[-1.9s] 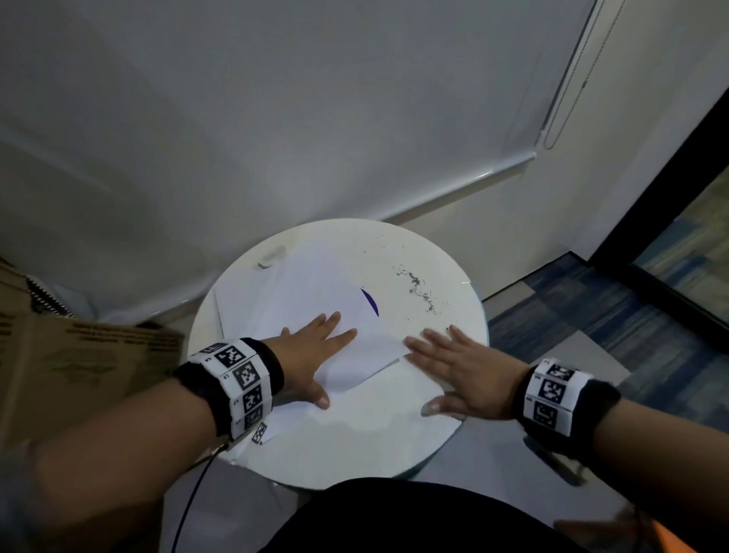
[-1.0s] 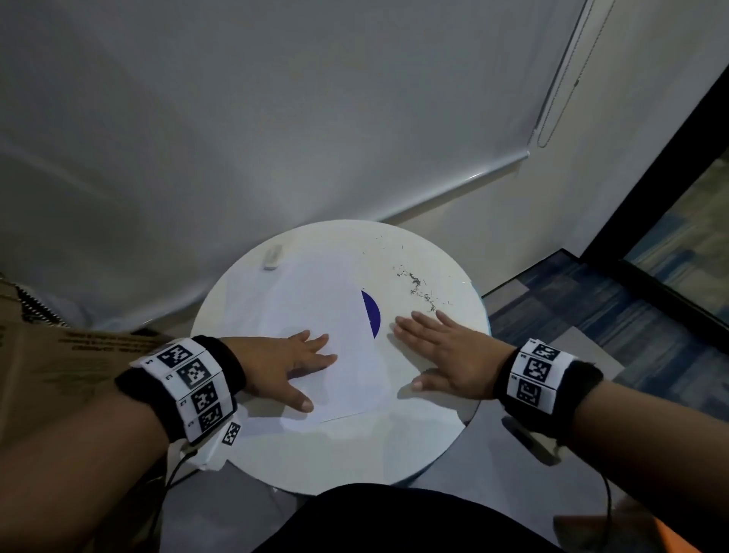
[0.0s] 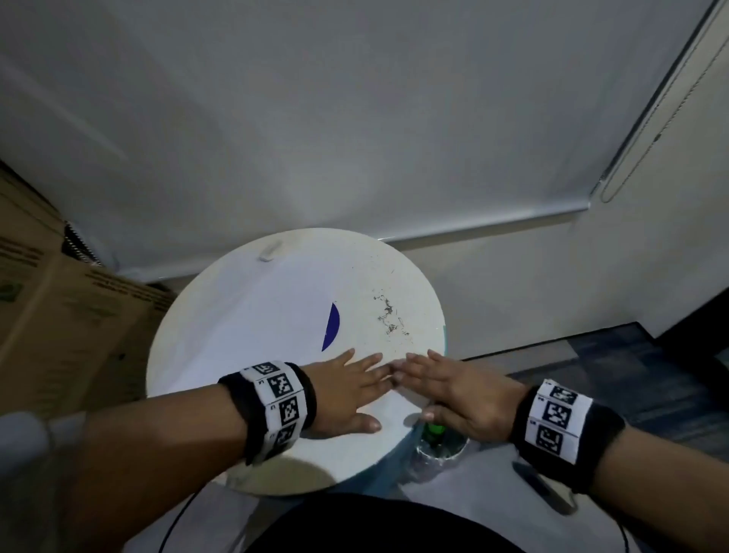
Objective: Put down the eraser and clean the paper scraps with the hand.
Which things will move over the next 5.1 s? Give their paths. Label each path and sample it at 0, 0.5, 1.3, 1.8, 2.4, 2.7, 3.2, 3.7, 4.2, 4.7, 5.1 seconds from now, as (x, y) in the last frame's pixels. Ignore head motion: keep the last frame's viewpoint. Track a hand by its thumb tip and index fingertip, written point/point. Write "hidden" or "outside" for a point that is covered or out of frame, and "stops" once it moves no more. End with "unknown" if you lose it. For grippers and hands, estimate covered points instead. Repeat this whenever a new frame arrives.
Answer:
white paper sheets: (253, 325) (253, 325) (267, 304) (243, 305) (240, 300) (236, 294) (256, 294) stops
small dark paper scraps: (390, 316) (388, 310) (390, 305) (379, 303) (383, 302) (384, 301) (386, 300) (393, 285) (393, 281) (392, 286) (387, 291)
left hand: (379, 421)/(397, 373) (364, 365)/(375, 326) (346, 334)/(353, 295) (305, 345)/(314, 308) (303, 338)/(311, 305) (314, 323)/(311, 307) (356, 321)/(347, 288) (390, 342)/(371, 304) (385, 289)/(368, 262) (391, 293)/(370, 268) (361, 252)/(344, 235)
right hand: (419, 412)/(395, 370) (397, 382)/(380, 330) (392, 369)/(387, 321) (359, 367)/(368, 317) (310, 360)/(317, 310) (352, 324)/(359, 280) (407, 368)/(370, 324) (447, 386)/(405, 347) (420, 335)/(390, 298) (426, 332)/(397, 305) (413, 383)/(384, 351)

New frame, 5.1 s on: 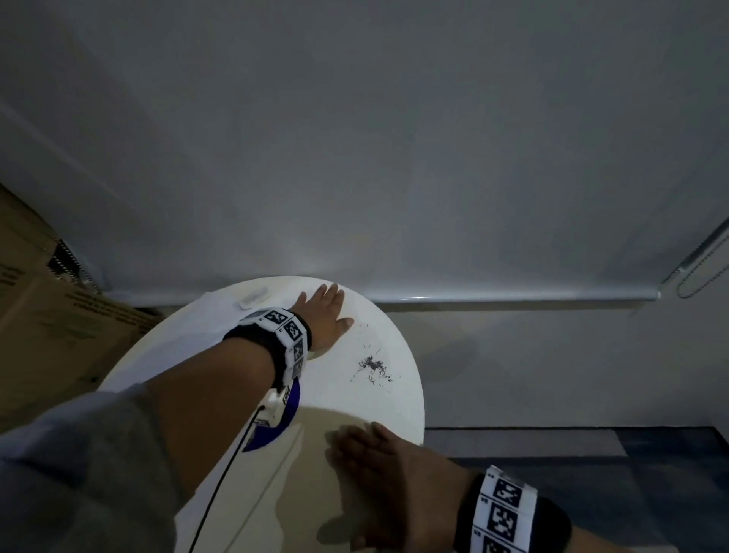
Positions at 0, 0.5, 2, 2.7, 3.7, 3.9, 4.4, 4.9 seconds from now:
small dark paper scraps: (372, 367) (382, 375) (375, 369) (385, 379) (384, 382) (390, 380) (384, 382) (385, 384)
left hand: (348, 318)/(338, 291) (376, 375)/(389, 345) (369, 407)/(360, 351) (391, 395)/(382, 345) (370, 374)/(368, 333) (377, 419)/(386, 371) (339, 408)/(324, 352) (323, 407)/(340, 393)
right hand: (354, 526)/(340, 458) (355, 527)/(326, 473) (398, 365)/(385, 324) (419, 336)/(412, 311) (417, 378)/(406, 345) (406, 371)/(400, 335) (386, 368)/(388, 329) (358, 348)/(359, 311)

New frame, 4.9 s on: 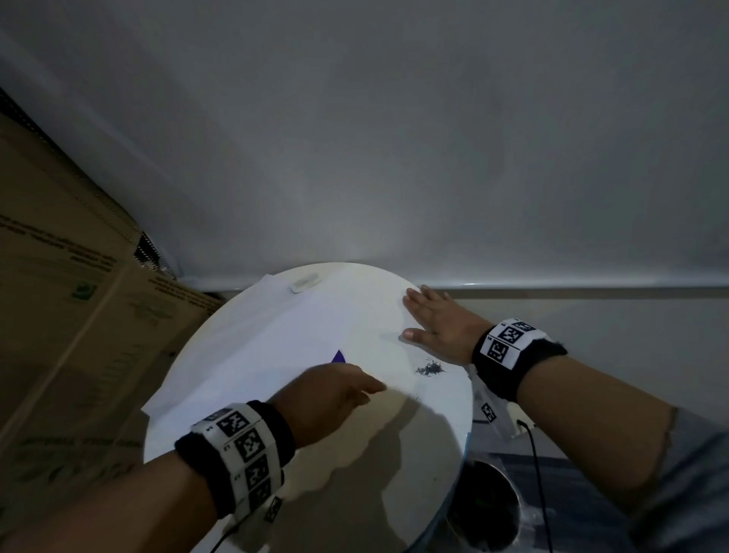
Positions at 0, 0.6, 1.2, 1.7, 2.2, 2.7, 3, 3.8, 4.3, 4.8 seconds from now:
white paper sheets: (248, 359) (248, 359) (248, 359) (248, 359) (248, 359) (248, 359) (251, 357) (247, 358) (234, 351) (230, 349)
left hand: (368, 388)/(384, 376) (376, 375)/(352, 329) (393, 382)/(366, 329) (365, 366)/(389, 340) (250, 550)/(304, 511) (323, 434)/(353, 391) (281, 424)/(310, 376) (242, 431)/(282, 370) (217, 413)/(263, 357) (214, 370)/(252, 354)
right hand: (403, 333)/(405, 296) (424, 355)/(425, 313) (447, 395)/(424, 343) (400, 527)/(374, 470) outside/(352, 503) outside/(344, 474) outside/(303, 466) (246, 509)/(322, 420) (211, 479)/(297, 404) (181, 482)/(223, 414)

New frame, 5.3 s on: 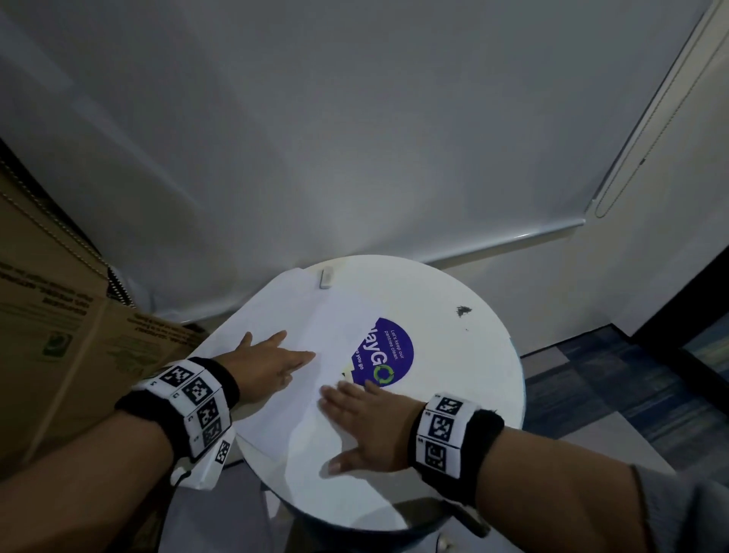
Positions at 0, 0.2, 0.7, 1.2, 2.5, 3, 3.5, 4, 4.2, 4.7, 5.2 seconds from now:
left hand: (287, 369)/(312, 348) (298, 369)/(309, 363) (384, 363)/(384, 324) (448, 366)/(436, 327) (459, 305)/(448, 288) (474, 317)/(415, 310) (508, 330)/(459, 296) (402, 337)/(379, 310) (422, 338)/(373, 328) (432, 336)/(379, 336) (475, 323)/(450, 299)
right hand: (326, 462)/(324, 392) (374, 395)/(382, 340) (418, 438)/(395, 372) (501, 442)/(458, 392) (525, 408)/(486, 394) (502, 324)/(465, 307) (522, 293)/(497, 278) (482, 361)/(459, 358) (480, 339)/(461, 320) (491, 377)/(466, 360) (550, 308)/(497, 287)

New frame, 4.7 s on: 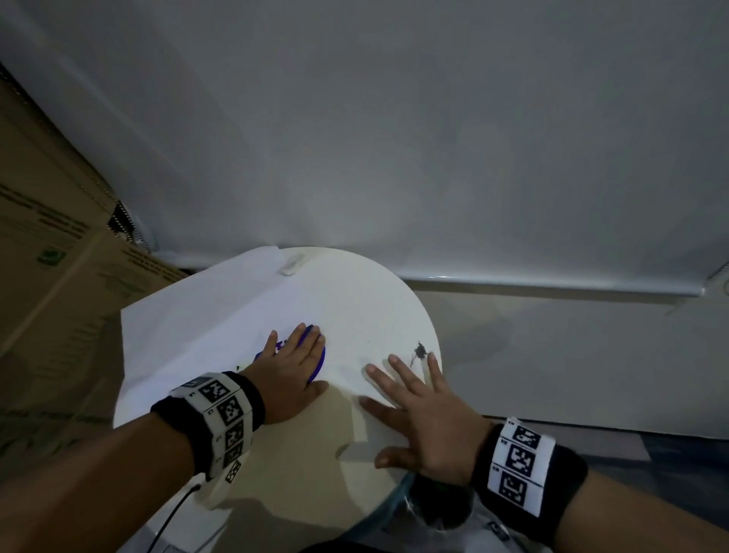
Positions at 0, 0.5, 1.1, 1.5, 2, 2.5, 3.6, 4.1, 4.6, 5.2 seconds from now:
left hand: (334, 368)/(310, 343) (410, 373)/(405, 333) (362, 341)/(354, 310) (347, 333)/(349, 310) (335, 322)/(360, 300) (344, 305)/(354, 295) (369, 291)/(366, 287) (363, 306)/(373, 292) (349, 312)/(363, 300) (343, 325)/(350, 318)
right hand: (375, 444)/(384, 409) (460, 401)/(450, 342) (373, 399)/(385, 342) (324, 427)/(332, 360) (317, 397)/(351, 347) (313, 345)/(368, 320) (329, 336)/(388, 316) (388, 362)/(465, 366) (325, 365)/(388, 340) (337, 379)/(394, 342)

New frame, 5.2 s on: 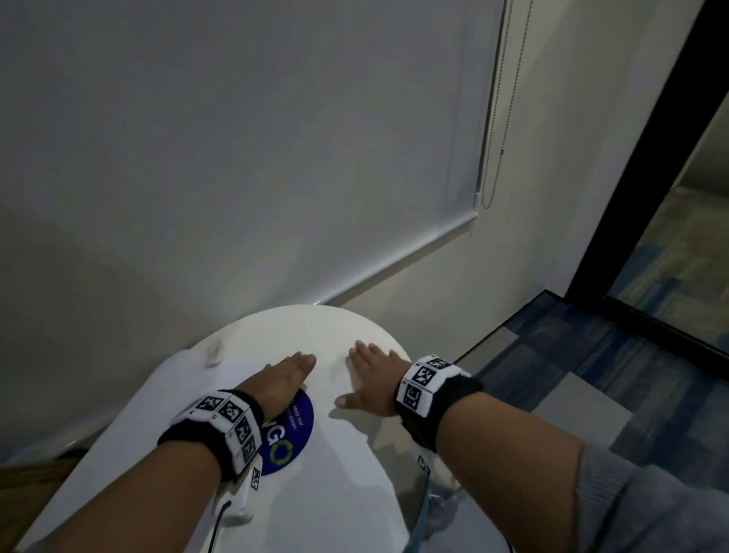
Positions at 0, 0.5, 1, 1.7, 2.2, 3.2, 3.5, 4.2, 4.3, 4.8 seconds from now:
left hand: (312, 354)/(306, 353) (319, 358)/(309, 354) (325, 351)/(308, 357) (438, 369)/(400, 338) (413, 334)/(401, 345) (295, 403)/(292, 401) (333, 415)/(289, 398) (369, 335)/(373, 315) (355, 327)/(364, 314) (333, 347)/(335, 335)
right hand: (336, 398)/(353, 344) (350, 394)/(370, 340) (358, 395)/(366, 348) (470, 334)/(455, 322) (443, 343)/(460, 345) (372, 380)/(359, 341) (368, 370)/(354, 338) (422, 378)/(401, 378) (413, 425)/(386, 419) (373, 367)/(370, 331)

